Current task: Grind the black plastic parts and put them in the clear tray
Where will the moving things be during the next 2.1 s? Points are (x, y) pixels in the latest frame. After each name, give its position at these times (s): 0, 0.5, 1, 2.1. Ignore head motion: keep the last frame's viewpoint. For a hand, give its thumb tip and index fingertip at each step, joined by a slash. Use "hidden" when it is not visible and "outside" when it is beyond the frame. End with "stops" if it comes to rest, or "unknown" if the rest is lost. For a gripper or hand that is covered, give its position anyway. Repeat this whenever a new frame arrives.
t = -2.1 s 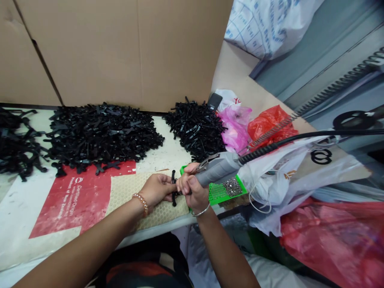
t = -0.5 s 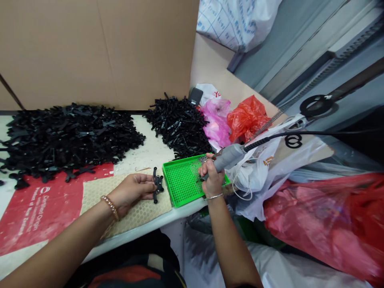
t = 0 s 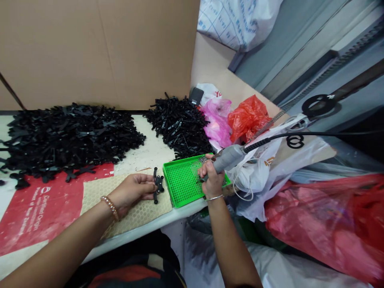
grey electric screwdriver: (227, 159) (228, 161) (227, 161) (195, 153)
right hand: (208, 161)/(207, 157) (208, 161)/(208, 157) (208, 162)/(208, 160) (176, 154)/(175, 150)

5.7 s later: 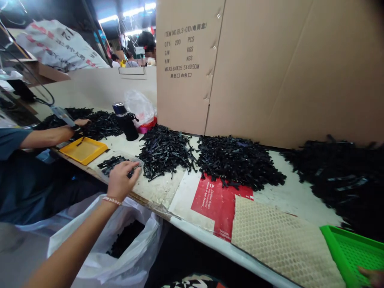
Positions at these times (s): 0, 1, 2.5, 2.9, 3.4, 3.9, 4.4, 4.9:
curved black plastic strip: hidden (167, 175) (242, 218) (225, 213) (211, 208) stops
curved black plastic strip: hidden (196, 188) (196, 188) (196, 188) (196, 191) (220, 198) (238, 235) (240, 223)
short black plastic link: hidden (305, 175) (253, 213) (271, 210) (255, 210) (245, 207) (251, 225) (246, 219)
left hand: (141, 169)/(141, 165) (175, 177)/(169, 175) (248, 218)/(241, 216) (224, 214)/(223, 210) (192, 192)/(200, 190) (224, 199)/(216, 197) (242, 236)/(240, 236) (246, 226)/(245, 232)

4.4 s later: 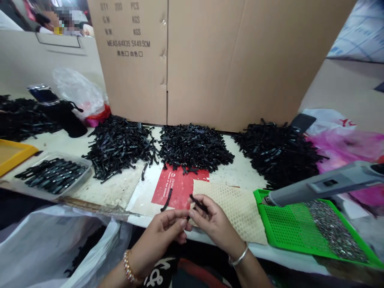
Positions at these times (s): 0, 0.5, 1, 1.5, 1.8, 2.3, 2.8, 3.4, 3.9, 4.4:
curved black plastic strip: (188, 218) (189, 206) (191, 204) (159, 187) (159, 204) (166, 210) (183, 221) (198, 233) (197, 230) (195, 229)
short black plastic link: (199, 205) (194, 202) (195, 200) (155, 179) (159, 193) (168, 200) (186, 212) (202, 221) (201, 218) (200, 218)
forked black plastic piece: hidden hidden hidden hidden hidden (182, 170) (190, 204) (203, 205) (202, 204) (202, 202)
left hand: (188, 219)/(190, 218) (192, 208)/(192, 214) (192, 208)/(194, 207) (158, 184)/(156, 184) (158, 194)/(161, 200) (165, 200)/(171, 203) (184, 218)/(189, 223) (201, 220)/(203, 228) (201, 218)/(201, 229) (200, 215)/(200, 225)
right hand: (192, 211)/(190, 203) (199, 223)/(192, 208) (201, 220)/(195, 204) (187, 184)/(182, 172) (183, 171)/(183, 173) (182, 176)/(181, 165) (189, 214)/(187, 198) (206, 210)/(205, 199) (205, 207)/(203, 198) (205, 206)/(203, 199)

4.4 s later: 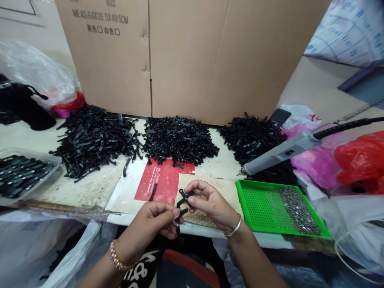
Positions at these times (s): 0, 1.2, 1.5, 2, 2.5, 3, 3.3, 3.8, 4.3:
grey electric screwdriver: (281, 154) (281, 154) (281, 154) (281, 154) (281, 154) (332, 172) (363, 200) (364, 209) (357, 207)
curved black plastic strip: (178, 223) (166, 205) (170, 206) (182, 201) (201, 195) (232, 195) (238, 199) stops
short black plastic link: (183, 212) (175, 199) (177, 201) (188, 198) (208, 195) (235, 188) (242, 194) stops
forked black plastic piece: (185, 197) (182, 209) (186, 209) (195, 208) (215, 204) (237, 199) (242, 205) stops
left hand: (183, 209)/(183, 219) (179, 203)/(169, 189) (183, 207)/(169, 189) (195, 206)/(191, 204) (215, 205)/(207, 204) (239, 195)/(234, 196) (250, 203)/(234, 200) (250, 201)/(235, 200) (252, 202)/(237, 201)
right hand: (187, 200)/(186, 193) (185, 200)/(185, 196) (190, 205)/(187, 202) (200, 212)/(198, 204) (217, 209)/(216, 200) (281, 171)/(293, 157) (309, 194)/(316, 186) (311, 199)/(310, 196) (308, 199)/(308, 196)

